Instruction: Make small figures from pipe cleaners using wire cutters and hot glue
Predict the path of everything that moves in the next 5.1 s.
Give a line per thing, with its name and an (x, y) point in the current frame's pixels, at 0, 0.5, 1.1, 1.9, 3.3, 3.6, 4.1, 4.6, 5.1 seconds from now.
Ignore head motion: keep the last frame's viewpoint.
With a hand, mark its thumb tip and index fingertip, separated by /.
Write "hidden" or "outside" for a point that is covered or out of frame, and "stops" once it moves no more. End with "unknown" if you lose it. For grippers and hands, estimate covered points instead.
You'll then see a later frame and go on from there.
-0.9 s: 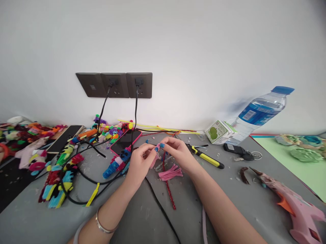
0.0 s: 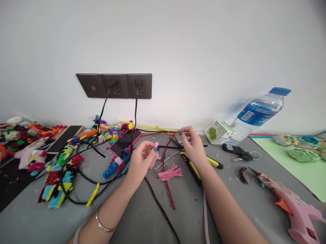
pink hot glue gun: (291, 201) (291, 201) (291, 201) (291, 201) hidden (271, 151) (194, 151) (194, 153) (193, 154)
left hand: (158, 148)/(156, 149) (158, 151)/(159, 151) (158, 149)/(159, 149) (155, 146)/(153, 149) (155, 146)/(152, 146) (152, 144)/(150, 145) (151, 143)/(149, 145) (153, 144)/(151, 147) (153, 145)/(152, 147)
right hand: (179, 133)/(178, 136) (160, 148)/(162, 149) (161, 146)/(163, 148) (160, 149)/(162, 150) unknown

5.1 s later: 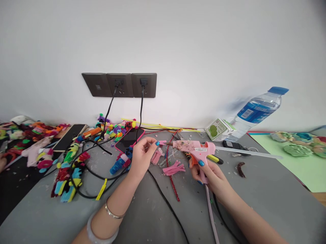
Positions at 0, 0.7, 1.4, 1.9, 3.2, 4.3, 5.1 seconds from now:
pink hot glue gun: (196, 150) (196, 150) (197, 149) (206, 146) (207, 145) stops
left hand: (158, 142)/(157, 144) (157, 142)/(157, 144) (156, 141)/(156, 142) (159, 141)/(155, 142) (159, 142)/(155, 143) (161, 144)/(158, 142) (164, 149)/(165, 146)
right hand: (199, 159)/(191, 170) (199, 160)/(192, 170) (199, 160)/(190, 168) (208, 153)/(205, 174) (208, 154)/(208, 176) (208, 154)/(207, 177) (210, 153)/(208, 178)

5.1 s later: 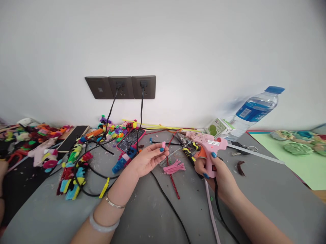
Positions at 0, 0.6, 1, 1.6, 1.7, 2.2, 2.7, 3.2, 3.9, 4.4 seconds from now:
short folded pink pipe cleaner piece: (164, 145) (166, 147) (163, 144) (163, 145) (163, 145) (162, 146) (163, 146) (155, 141) stops
left hand: (164, 148)/(165, 146) (169, 150)/(166, 149) (161, 147)/(160, 146) (158, 146)/(160, 146) (158, 147)/(160, 147) (156, 147)/(159, 147) (157, 147)/(161, 147) (150, 144)/(154, 144) stops

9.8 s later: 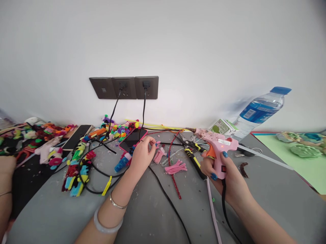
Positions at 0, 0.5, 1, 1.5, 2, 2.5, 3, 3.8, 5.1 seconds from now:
pink hot glue gun: (217, 142) (215, 143) (216, 143) (216, 143) (215, 143) (216, 143) (217, 143) (217, 143) (282, 174)
right hand: (219, 149)/(208, 167) (216, 149)/(212, 174) (216, 149)/(211, 170) (215, 148)/(206, 164) (215, 149)/(207, 166) (216, 149)/(211, 170) (215, 149)/(205, 162) (217, 149)/(207, 165) (269, 178)/(274, 200)

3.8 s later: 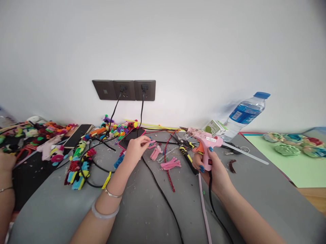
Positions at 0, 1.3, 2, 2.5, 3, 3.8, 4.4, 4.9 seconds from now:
pink hot glue gun: (206, 140) (260, 166) hidden hidden (273, 187) stops
short pink pipe cleaner piece: hidden hidden (170, 162) (168, 156) (167, 145) (164, 142) (164, 142) (166, 147)
left hand: (149, 143)/(151, 142) (152, 146)/(153, 146) (162, 164)/(166, 165) (161, 160)/(164, 160) (161, 150)/(163, 149) (162, 144)/(159, 144) (159, 141)/(158, 143) (164, 144)/(163, 145)
right hand: (206, 146)/(198, 160) (250, 171)/(254, 190) unknown

